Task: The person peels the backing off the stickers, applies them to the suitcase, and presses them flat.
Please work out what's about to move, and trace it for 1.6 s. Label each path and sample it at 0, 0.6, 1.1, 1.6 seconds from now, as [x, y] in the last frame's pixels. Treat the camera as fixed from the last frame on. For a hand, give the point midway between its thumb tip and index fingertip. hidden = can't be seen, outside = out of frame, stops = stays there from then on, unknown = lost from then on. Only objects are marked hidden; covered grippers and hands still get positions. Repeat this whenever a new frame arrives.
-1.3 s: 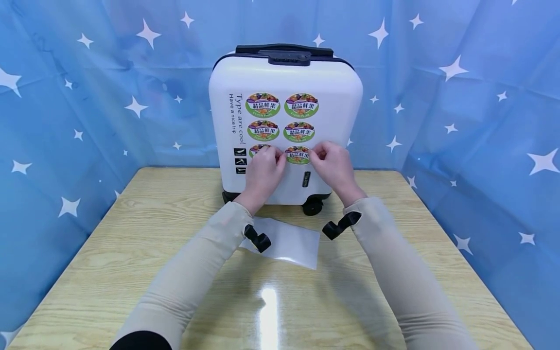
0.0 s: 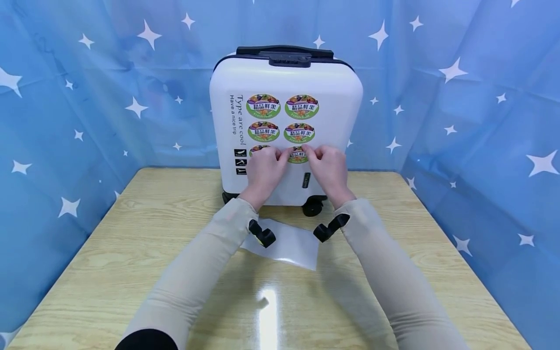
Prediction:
left hand: [294, 157] [290, 166] [295, 161] [292, 171]
right hand: [313, 156] [317, 168] [317, 159] [317, 170]

